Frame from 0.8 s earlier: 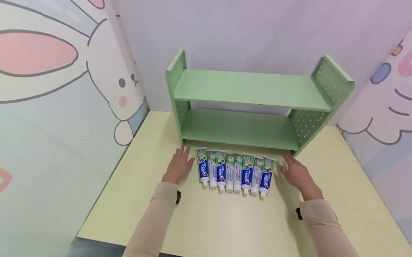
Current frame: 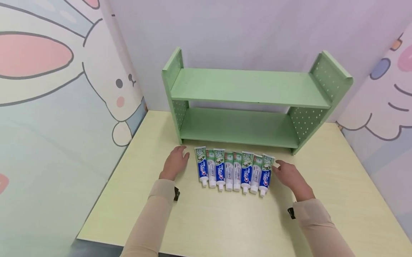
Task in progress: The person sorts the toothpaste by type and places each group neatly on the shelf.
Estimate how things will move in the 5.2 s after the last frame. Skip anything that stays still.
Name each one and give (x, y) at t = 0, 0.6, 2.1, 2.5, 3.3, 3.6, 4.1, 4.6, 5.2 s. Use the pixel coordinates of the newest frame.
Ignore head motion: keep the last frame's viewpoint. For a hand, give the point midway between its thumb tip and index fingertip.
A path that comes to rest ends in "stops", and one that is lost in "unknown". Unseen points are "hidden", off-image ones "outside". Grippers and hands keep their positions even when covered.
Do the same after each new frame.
blue and green Crest toothpaste tube: (266, 175) (266, 175) (266, 174) (266, 174) (268, 174) (268, 175) (269, 176) (272, 175) (275, 169)
left hand: (186, 150) (175, 139) (177, 127) stops
right hand: (278, 167) (275, 172) (265, 182) (265, 181) (269, 180) (270, 180) (272, 180) (274, 179) (278, 173)

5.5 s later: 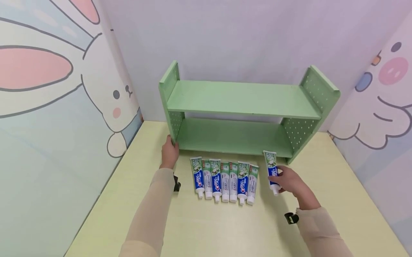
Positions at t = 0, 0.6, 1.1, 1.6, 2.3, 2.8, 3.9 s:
blue and green Crest toothpaste tube: (272, 172) (274, 163) (274, 159) (274, 153) (275, 147) (274, 144) (273, 140)
right hand: (275, 176) (275, 169) (275, 163) (277, 157) (278, 149) (278, 145) (278, 141)

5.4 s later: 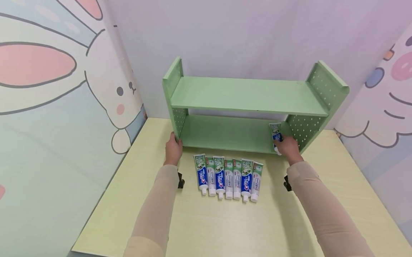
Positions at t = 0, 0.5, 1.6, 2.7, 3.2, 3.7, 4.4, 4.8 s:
right hand: (282, 138) (282, 137) (284, 137) (284, 143) (285, 149) (280, 155) (277, 163) (272, 167)

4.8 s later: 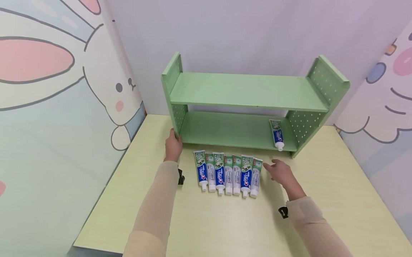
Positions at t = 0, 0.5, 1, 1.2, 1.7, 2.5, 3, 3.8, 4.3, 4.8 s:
right hand: (272, 164) (267, 169) (263, 175) (262, 176) (259, 182) (258, 185) (258, 184) (259, 184) (261, 181) (262, 181)

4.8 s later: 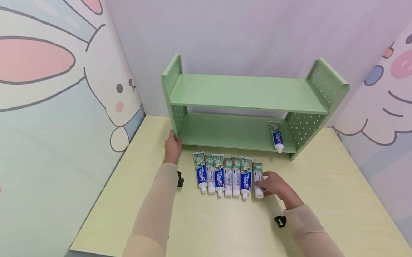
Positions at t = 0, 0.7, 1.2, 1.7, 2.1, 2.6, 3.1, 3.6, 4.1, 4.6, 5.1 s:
white and green toothpaste tube: (258, 180) (261, 179) (262, 178) (263, 176) (264, 174) (268, 169) (271, 165) (275, 162) (279, 156) (285, 151) (287, 144)
right hand: (262, 183) (265, 181) (265, 180) (266, 178) (267, 176) (271, 171) (275, 168) (278, 165) (283, 160) (288, 155) (291, 147)

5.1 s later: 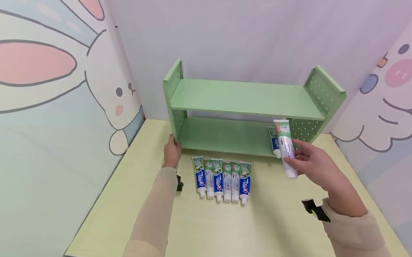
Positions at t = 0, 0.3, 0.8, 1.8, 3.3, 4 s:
white and green toothpaste tube: (286, 148) (288, 144) (293, 136) (297, 118) (298, 103) (296, 101)
right hand: (290, 151) (292, 147) (297, 138) (301, 118) (303, 102) (302, 100)

